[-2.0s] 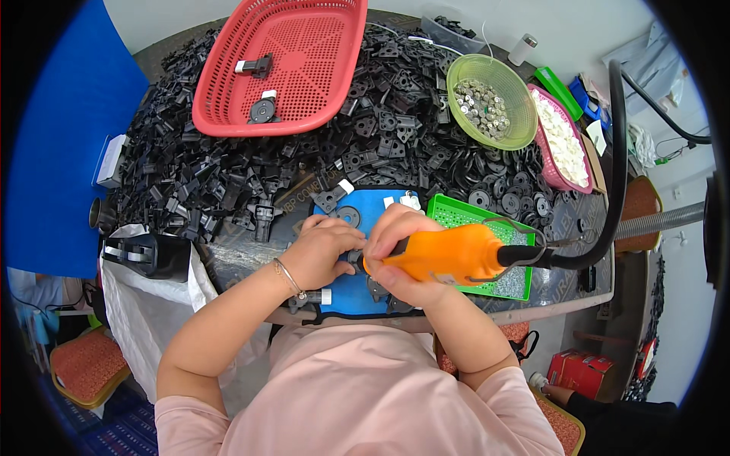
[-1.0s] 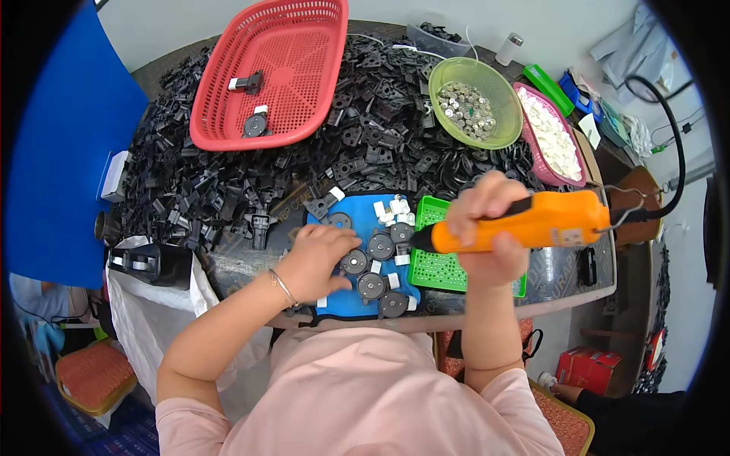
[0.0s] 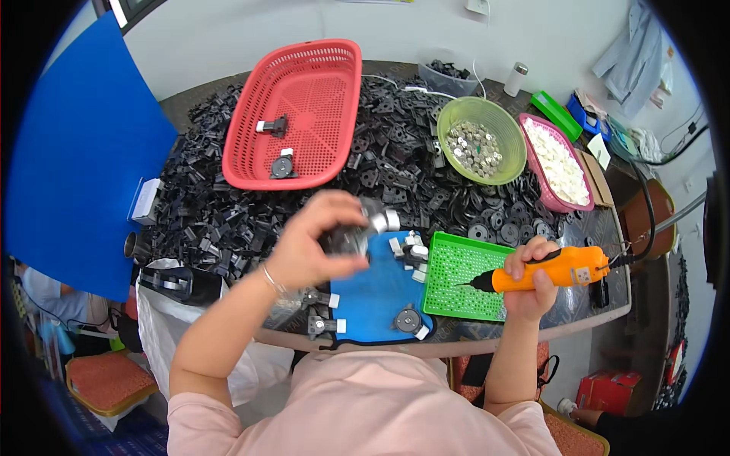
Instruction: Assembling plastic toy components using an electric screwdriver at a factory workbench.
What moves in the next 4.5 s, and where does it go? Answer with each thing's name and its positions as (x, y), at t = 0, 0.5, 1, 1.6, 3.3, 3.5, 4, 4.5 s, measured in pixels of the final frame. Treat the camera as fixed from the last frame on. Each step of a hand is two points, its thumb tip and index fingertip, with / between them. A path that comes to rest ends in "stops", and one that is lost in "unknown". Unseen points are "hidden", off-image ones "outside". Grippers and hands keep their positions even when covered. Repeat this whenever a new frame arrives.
bunch of three black disc assemblies: (356, 230) (291, 127) (285, 135) stops
pair of black disc assemblies: (408, 320) (408, 320) (409, 307) (288, 98) (294, 130) stops
black bracket with white tip: (344, 240) (344, 240) (344, 240) (345, 238) (393, 308) stops
left hand: (361, 267)/(362, 223) (348, 163)/(333, 133) (407, 328)/(430, 304) (354, 257)/(346, 227) (400, 258)/(400, 251) (399, 249)/(397, 246) (369, 277)/(375, 272) (370, 291)/(374, 285)
right hand: (541, 275)/(538, 255) (539, 277)/(538, 258) (536, 285)/(536, 265) (534, 280)/(532, 260) (531, 280)/(531, 261) (530, 282)/(530, 264) (526, 281)/(525, 261) (525, 283)/(524, 262)

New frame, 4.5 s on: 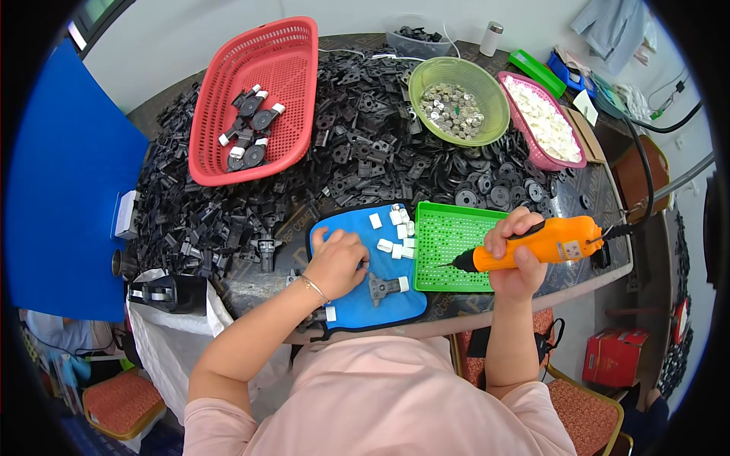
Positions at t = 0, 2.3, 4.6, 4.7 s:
left hand: (359, 272)/(362, 265) (375, 305)/(385, 275) (378, 296)/(386, 266) (378, 298)/(386, 268)
right hand: (522, 252)/(519, 227) (519, 255)/(516, 232) (528, 245)/(536, 202) (524, 244)/(534, 206)

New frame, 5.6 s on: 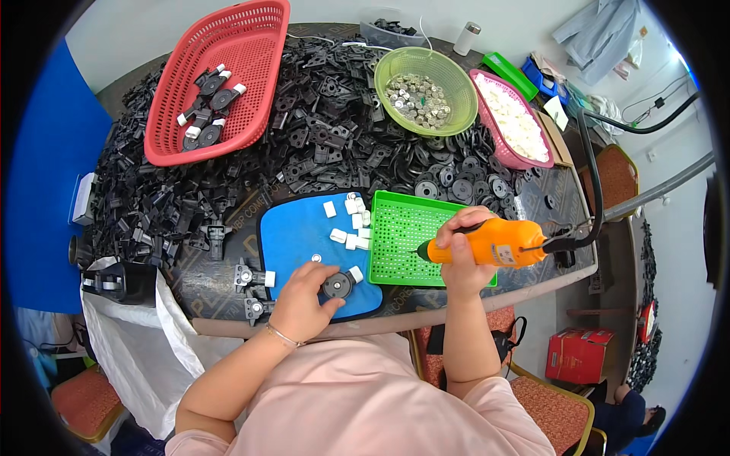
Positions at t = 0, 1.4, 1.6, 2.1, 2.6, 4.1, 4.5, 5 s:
orange electric screwdriver: (488, 244) (403, 287) (399, 279) (474, 231) (468, 233) (468, 224) (465, 232) (476, 248)
right hand: (450, 233)/(463, 221) (334, 295)/(344, 277) (330, 294)/(340, 274) (432, 230)/(445, 213) (422, 234)/(435, 220) (424, 235)/(432, 214) (417, 240)/(428, 223) (423, 258)/(430, 236)

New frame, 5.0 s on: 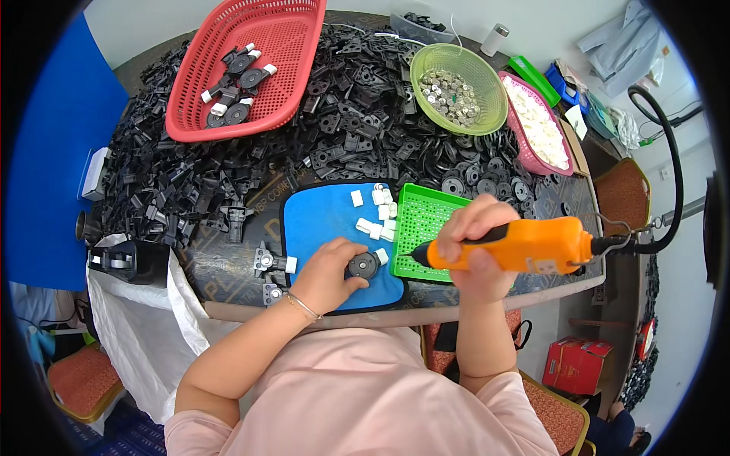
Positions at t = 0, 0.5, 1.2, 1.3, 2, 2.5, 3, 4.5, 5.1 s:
orange electric screwdriver: (511, 247) (448, 246) (519, 230) (524, 232) (526, 240) (545, 237) (555, 253) (527, 242) (527, 242)
black bracket with white tip: (368, 263) (366, 264) (319, 210) stops
black plastic disc: (362, 266) (361, 266) (313, 211) stops
black bracket with white tip: (273, 262) (273, 262) (280, 264) (282, 264) (358, 286) (354, 275) stops
black plastic disc: hidden hidden hidden hidden hidden hidden hidden (311, 259) (327, 262)
right hand: (461, 253)/(466, 232) (379, 260)/(392, 246) (511, 237)/(507, 211) (516, 237)/(513, 211) (514, 246)/(513, 223) (531, 238)/(532, 218) (544, 253)/(546, 234) (514, 247)/(514, 220) unknown

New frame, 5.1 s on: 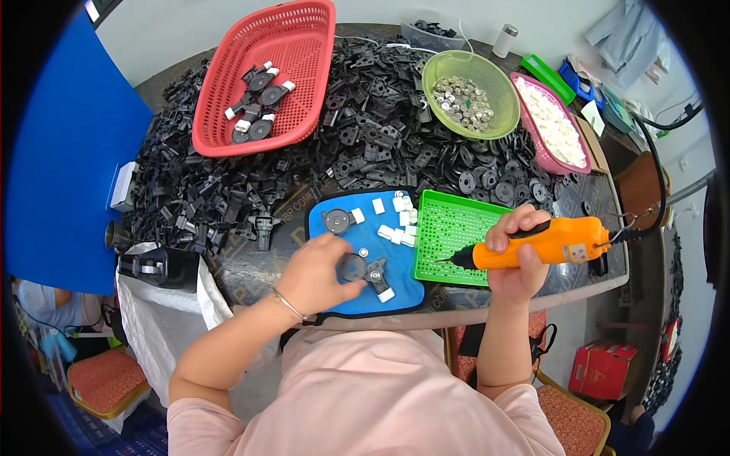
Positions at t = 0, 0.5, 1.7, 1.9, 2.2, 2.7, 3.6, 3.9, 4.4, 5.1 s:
orange electric screwdriver: (538, 242) (539, 242) (508, 234) (510, 231) (505, 232) (481, 256) (510, 216) (507, 218) (508, 219) (519, 232)
black plastic disc: (350, 268) (373, 275) (388, 273) stops
left hand: (353, 283)/(348, 253) (381, 290)/(363, 269) (386, 291)/(392, 259) stops

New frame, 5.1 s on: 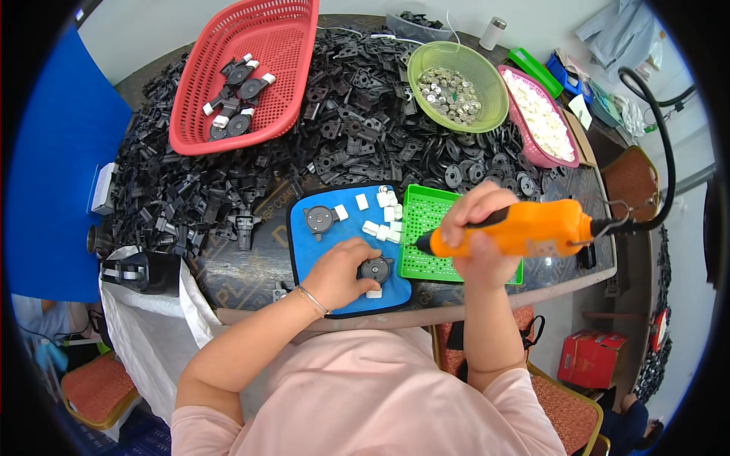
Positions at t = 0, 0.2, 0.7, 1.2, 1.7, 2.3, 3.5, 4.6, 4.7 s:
orange electric screwdriver: (511, 230) (459, 244) (436, 245) (490, 208) (488, 209) (485, 256) (517, 266) (464, 253) (470, 250)
right hand: (467, 233)/(474, 213) (390, 257)/(405, 237) (371, 266)/(382, 248) (444, 212)/(456, 196) (443, 211)/(455, 199) (422, 276)/(430, 246) (470, 274)/(476, 250) (406, 290)/(408, 259) (422, 288)/(422, 255)

